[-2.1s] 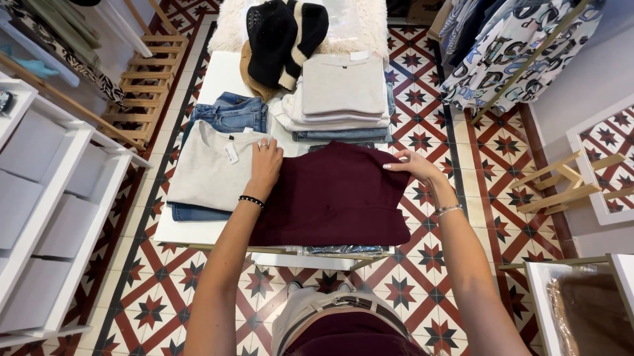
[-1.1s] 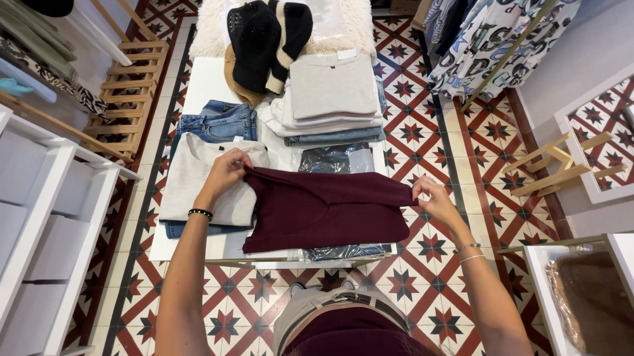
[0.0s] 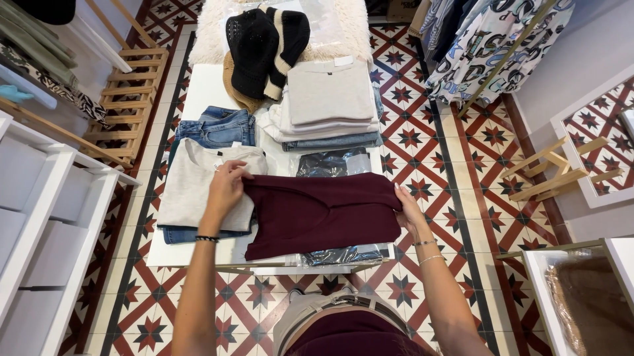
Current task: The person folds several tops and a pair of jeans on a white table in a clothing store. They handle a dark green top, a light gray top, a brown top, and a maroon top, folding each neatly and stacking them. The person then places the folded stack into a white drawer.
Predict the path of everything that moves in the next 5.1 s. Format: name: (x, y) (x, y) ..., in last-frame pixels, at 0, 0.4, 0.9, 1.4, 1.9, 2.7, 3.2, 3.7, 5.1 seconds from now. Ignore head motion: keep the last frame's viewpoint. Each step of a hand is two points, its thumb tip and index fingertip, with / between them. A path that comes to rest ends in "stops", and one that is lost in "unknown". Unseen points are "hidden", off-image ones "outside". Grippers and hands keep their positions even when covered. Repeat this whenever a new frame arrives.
maroon top: (323, 214) (332, 214) (336, 215) (315, 208) (303, 219) (300, 216) (319, 163) (324, 205) (332, 203)
light gray top: (203, 186) (203, 186) (203, 186) (203, 186) (203, 186) (203, 186) (203, 186) (203, 186) (216, 186)
left hand: (245, 180)/(255, 176) (368, 216)/(348, 186) (333, 202)/(310, 179) (290, 192)/(306, 180) (283, 208)/(274, 186) (278, 191)/(282, 175) (273, 184)/(274, 171) (297, 233)/(303, 212) (177, 155)/(172, 155)
right hand: (395, 183)/(390, 184) (417, 186)/(416, 174) (402, 193)/(399, 193) (361, 177)/(357, 160) (304, 219)/(312, 193) (343, 233)/(347, 223) (358, 193)/(356, 187) (347, 224)/(347, 212) (252, 160)/(257, 161)

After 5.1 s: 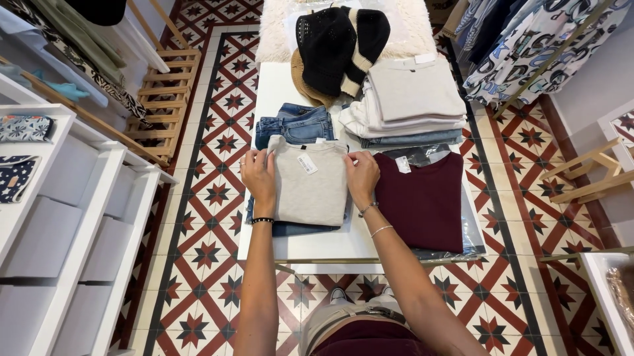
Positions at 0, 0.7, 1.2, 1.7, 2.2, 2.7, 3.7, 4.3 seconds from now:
light gray top: (309, 183) (306, 182) (301, 183) (304, 182) (302, 177) (305, 178) (434, 192) (422, 198)
dark green top: hidden hidden (256, 170) (256, 170) (255, 169) (259, 163) (377, 163) (376, 170)
left hand: (273, 152)/(268, 152) (271, 161)/(267, 161) (261, 201)/(249, 199) (262, 207)/(253, 209) (257, 198)/(260, 202) (268, 179)/(255, 175) (393, 189)/(370, 148) (378, 190)/(358, 178)
right hand: (343, 157)/(347, 158) (344, 160)/(346, 161) (331, 200)/(341, 193) (321, 204)/(335, 201) (313, 186)/(335, 191) (329, 190)/(339, 196) (458, 204)/(480, 166) (452, 217)/(467, 187)

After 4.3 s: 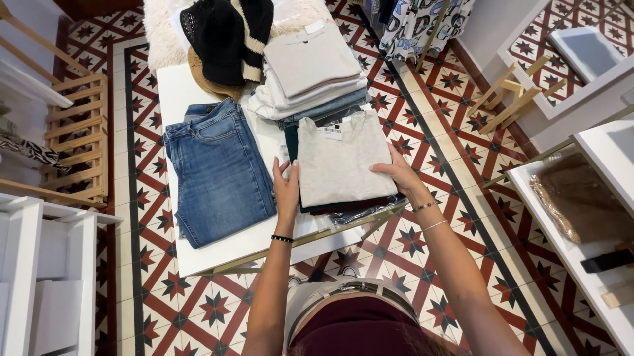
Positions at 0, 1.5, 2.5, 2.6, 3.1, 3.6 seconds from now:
maroon top: (347, 209) (341, 201) hidden hidden outside outside
light gray top: (343, 160) (338, 156) outside outside outside outside
dark green top: (292, 146) (287, 138) (611, 180) outside outside outside
left hand: (297, 164)/(278, 159) (304, 134)/(301, 155) (617, 201)/(600, 202) outside outside outside
right hand: (368, 170)/(376, 139) (363, 130)/(357, 145) outside outside outside outside

